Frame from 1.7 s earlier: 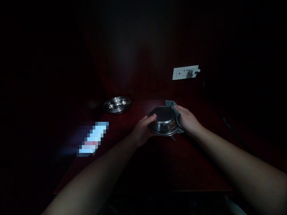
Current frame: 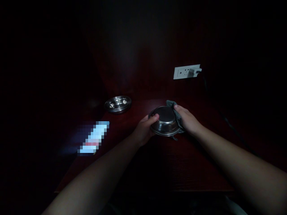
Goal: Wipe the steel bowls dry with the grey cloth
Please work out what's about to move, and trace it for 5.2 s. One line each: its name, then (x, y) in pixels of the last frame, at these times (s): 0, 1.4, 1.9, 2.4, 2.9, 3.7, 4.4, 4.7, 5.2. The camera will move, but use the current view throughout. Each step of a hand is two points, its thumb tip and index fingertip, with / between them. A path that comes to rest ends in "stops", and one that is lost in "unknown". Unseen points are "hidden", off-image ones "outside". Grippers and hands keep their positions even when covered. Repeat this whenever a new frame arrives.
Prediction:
steel bowl: (165, 121) (161, 119) (163, 121) (165, 116) (162, 118) (164, 122) (166, 126) (167, 129) (168, 119)
grey cloth: (177, 115) (174, 113) (174, 112) (179, 106) (176, 111) (175, 111) (175, 111) (172, 112) (179, 106)
left hand: (159, 115)/(162, 115) (150, 109)/(155, 116) (151, 110)/(156, 116) (148, 112)/(155, 120) (145, 111)/(151, 120) (147, 112)/(155, 112) (153, 113)/(160, 111) (154, 115)/(162, 116) (153, 114)/(160, 120)
right hand: (173, 104)/(167, 109) (172, 106)/(168, 108) (172, 106)/(167, 109) (178, 103)/(173, 105) (175, 105)/(169, 108) (174, 105)/(168, 108) (172, 106)/(167, 109) (169, 109)/(165, 110) (176, 103)/(174, 105)

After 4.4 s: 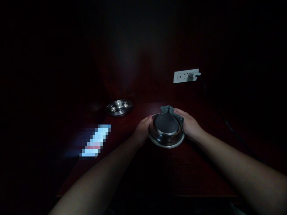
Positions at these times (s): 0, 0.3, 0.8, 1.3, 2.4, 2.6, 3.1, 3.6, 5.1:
steel bowl: (166, 130) (168, 133) (168, 123) (161, 121) (162, 121) (162, 121) (160, 121) (160, 121) (169, 125)
grey cloth: (175, 115) (173, 115) (179, 110) (173, 116) (174, 118) (173, 117) (172, 117) (171, 117) (178, 114)
left hand: (153, 116)/(160, 115) (155, 118)/(163, 119) (153, 117)/(160, 123) (150, 115)/(154, 120) (152, 116)/(155, 116) (151, 115)/(154, 115) (148, 114)/(154, 118) (148, 114)/(154, 119) (153, 116)/(158, 118)
right hand: (172, 110)/(167, 113) (169, 113)/(165, 114) (176, 107)/(174, 109) (170, 112)/(167, 111) (173, 110)/(167, 108) (171, 111)/(166, 106) (173, 111)/(168, 104) (171, 112)/(166, 104) (172, 112)/(170, 110)

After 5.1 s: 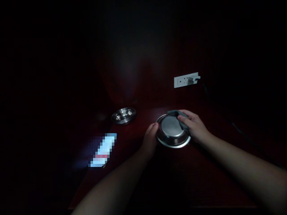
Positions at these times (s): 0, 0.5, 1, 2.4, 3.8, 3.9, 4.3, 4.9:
steel bowl: (173, 130) (168, 128) (161, 125) (168, 126) (170, 134) (170, 135) stops
grey cloth: (180, 118) (177, 120) (171, 127) (179, 119) (178, 125) (178, 125) (178, 124) (177, 127)
left hand: (157, 122)/(162, 123) (163, 124)/(162, 120) (149, 118)/(156, 122) (152, 120)/(153, 117) (161, 124)/(161, 121) stops
right hand: (175, 116)/(172, 115) (171, 121)/(168, 116) (170, 121)/(165, 112) (178, 112)/(175, 116) (172, 117)/(167, 120) (172, 117)/(166, 119) (172, 117)/(167, 119) (172, 121)/(166, 122)

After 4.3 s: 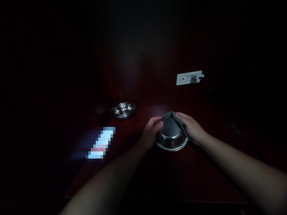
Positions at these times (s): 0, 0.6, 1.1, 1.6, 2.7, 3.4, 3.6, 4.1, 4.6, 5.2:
steel bowl: (171, 132) (171, 134) (172, 129) (171, 124) (168, 123) stops
left hand: (163, 122)/(163, 118) (162, 120)/(161, 119) (160, 119)/(160, 118) (172, 130)/(165, 122) (170, 124)/(165, 120) (169, 125)/(162, 119) (170, 127)/(161, 119) (171, 130)/(161, 120) (170, 129)/(160, 122) (169, 128)/(160, 122)
right hand: (174, 114)/(168, 116) (173, 118)/(167, 119) (175, 115)/(171, 114) (176, 112)/(173, 112) (175, 115)/(170, 107) (176, 114)/(170, 108) (175, 115)/(173, 105) (172, 119)/(173, 106) (170, 127)/(172, 107) (172, 123)/(173, 106)

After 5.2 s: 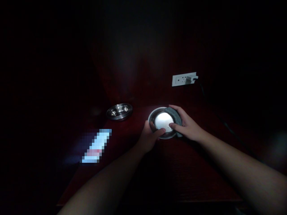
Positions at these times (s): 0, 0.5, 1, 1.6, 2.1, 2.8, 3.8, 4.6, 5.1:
steel bowl: (164, 123) (163, 122) (160, 123) (163, 123) (163, 123) (166, 127) (163, 127) (165, 133) (167, 123)
grey cloth: (176, 119) (178, 119) (172, 123) (174, 121) (175, 121) (177, 124) (174, 123) (173, 127) (180, 121)
left hand: (165, 129)/(157, 122) (165, 128)/(156, 122) (167, 129)/(152, 118) (171, 135)/(155, 116) (171, 137)/(156, 115) (174, 141)/(160, 115) (155, 121)/(158, 124) (156, 122)/(159, 125) (161, 122)/(163, 123)
right hand: (168, 124)/(169, 106) (177, 114)/(169, 106) (171, 119)/(167, 107) (171, 116)/(169, 108) (171, 116)/(169, 108) (173, 117)/(165, 111) (173, 116)/(166, 114) (167, 123)/(164, 116) (175, 110)/(175, 113)

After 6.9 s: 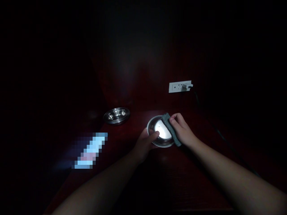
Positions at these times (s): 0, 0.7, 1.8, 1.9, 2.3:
right hand: (169, 118)/(172, 120) (164, 122)/(162, 120) (166, 122)/(165, 119) (166, 121)/(166, 119) (168, 118)/(170, 117)

